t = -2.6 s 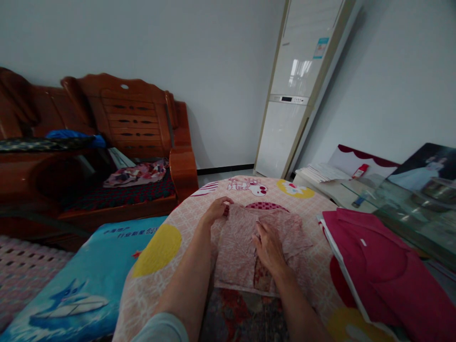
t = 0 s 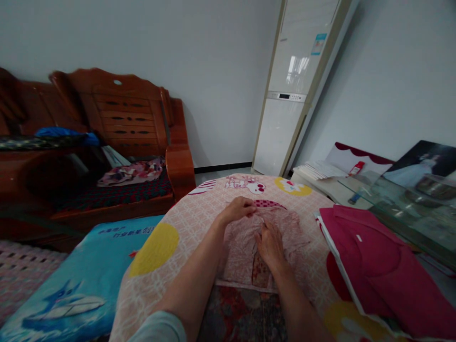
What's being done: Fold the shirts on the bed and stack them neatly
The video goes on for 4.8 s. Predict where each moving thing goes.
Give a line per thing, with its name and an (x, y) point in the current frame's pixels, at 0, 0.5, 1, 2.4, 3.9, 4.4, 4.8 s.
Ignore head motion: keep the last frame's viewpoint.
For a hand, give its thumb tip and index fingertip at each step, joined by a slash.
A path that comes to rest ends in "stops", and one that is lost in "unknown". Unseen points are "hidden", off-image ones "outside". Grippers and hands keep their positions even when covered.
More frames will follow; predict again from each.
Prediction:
pale pink shirt with red floral print: (255, 264) (263, 268) stops
left hand: (251, 211)/(254, 212) (257, 227)/(265, 224) (263, 229)/(272, 225) unknown
right hand: (257, 233)/(258, 224) (304, 229)/(300, 226) (303, 230)/(302, 231) (293, 223)/(291, 217) (289, 221)/(286, 213) (290, 219)/(287, 212) (271, 233)/(268, 224)

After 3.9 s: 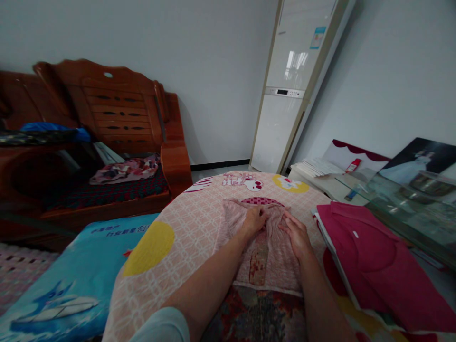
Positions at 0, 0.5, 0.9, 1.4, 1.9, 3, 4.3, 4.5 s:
pale pink shirt with red floral print: (261, 266) (260, 267) (260, 267) (260, 267) (260, 267) (259, 267) (257, 294) (258, 296)
left hand: (268, 214)/(267, 217) (255, 214)/(261, 213) (253, 212)/(258, 210) (258, 217)/(265, 214) (256, 215)/(262, 208) (241, 209)/(243, 204) (238, 303)/(236, 291) (237, 302)/(233, 297)
right hand: (286, 218)/(284, 211) (288, 216)/(285, 210) (269, 230)/(265, 222) (262, 236)/(261, 221) (263, 236)/(263, 220) (274, 208)/(270, 206) (284, 306)/(283, 294) (286, 313)/(286, 306)

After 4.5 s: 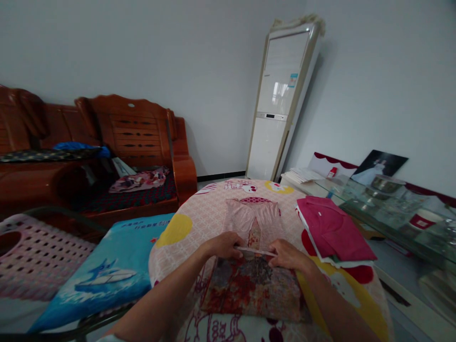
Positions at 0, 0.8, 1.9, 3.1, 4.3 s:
pale pink shirt with red floral print: (254, 256) (252, 239) (251, 235) (250, 235) (252, 239)
left hand: (240, 258)/(237, 256) (237, 205)/(240, 205) (245, 220)/(246, 210) (229, 206)/(223, 200) (229, 204)/(231, 198)
right hand: (274, 266)/(273, 262) (272, 207)/(268, 208) (263, 220)/(265, 212) (276, 218)/(275, 206) (274, 207)/(271, 205)

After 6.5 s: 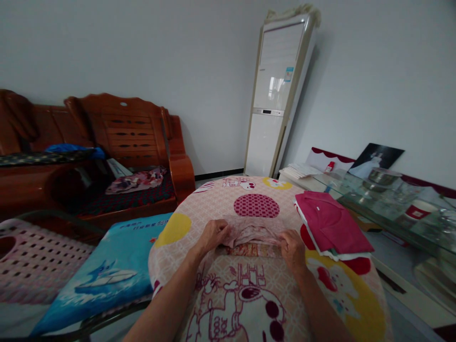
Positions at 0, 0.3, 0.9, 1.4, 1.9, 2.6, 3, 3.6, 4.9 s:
left hand: (232, 227)/(230, 237) (235, 232)/(240, 232) (233, 236)/(238, 232) (232, 239)/(237, 233) (226, 232)/(228, 234) (225, 218)/(220, 221) (222, 218)/(218, 221) (243, 228)/(246, 221) (249, 233)/(251, 222)
right hand: (285, 242)/(277, 239) (280, 243)/(271, 239) (263, 248)/(263, 251) (269, 250)/(266, 255) (270, 245)/(268, 248) (271, 240)/(269, 229) (268, 244)/(264, 235) (270, 245)/(264, 237) (260, 232)/(260, 221)

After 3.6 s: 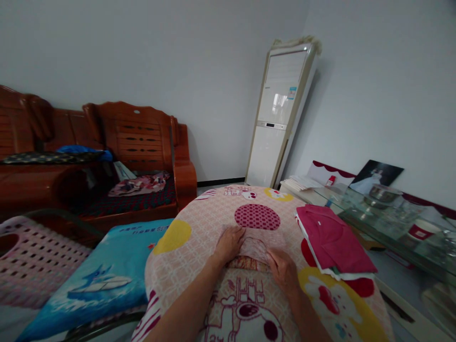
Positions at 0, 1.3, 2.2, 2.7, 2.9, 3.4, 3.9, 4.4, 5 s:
pale pink shirt with red floral print: (253, 248) (252, 249) (253, 248) (254, 247) (254, 247) (256, 248) (257, 250) (259, 251) (244, 292)
magenta shirt: (332, 238) (332, 238) (332, 238) (332, 238) (332, 238) (332, 238) (332, 235) (323, 237) (299, 239)
left hand: (243, 239)/(247, 231) (249, 244)/(252, 232) (249, 244)/(252, 233) (248, 244)/(251, 232) (248, 243)/(251, 232) (248, 252)/(249, 242) unknown
right hand: (270, 258)/(265, 249) (260, 243)/(260, 233) (260, 244)/(260, 232) (260, 243)/(260, 232) (261, 242)/(260, 232) (310, 241)/(304, 233) (336, 243)/(330, 243) (326, 242)/(320, 240) (295, 217)/(289, 216)

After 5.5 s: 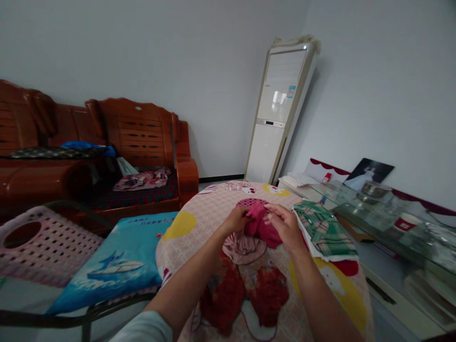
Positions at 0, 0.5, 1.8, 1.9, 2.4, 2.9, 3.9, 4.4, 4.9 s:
pale pink shirt with red floral print: (242, 280) (229, 269) (212, 217) (210, 222) (197, 227) (205, 227) stops
magenta shirt: (261, 222) (229, 213) (193, 213) (192, 210) (198, 214) stops
green plaid shirt: (324, 229) (324, 229) (324, 229) (324, 229) (324, 229) (327, 228) (258, 214) (245, 224) (211, 187)
left hand: (250, 217)/(254, 217) (228, 202)/(233, 204) (208, 225)/(212, 220) (218, 216)/(219, 212) (220, 216)/(221, 209) (261, 222)/(266, 221) (233, 190)/(237, 182) (242, 233)/(243, 222) (206, 182)/(201, 180)
right hand: (270, 216)/(265, 209) (242, 251)/(249, 227) (281, 243)/(279, 235) (288, 240)/(284, 234) (325, 234)/(321, 233) (307, 219)/(302, 217) (319, 235)/(320, 235) (327, 235)/(324, 236) (330, 236)/(327, 237)

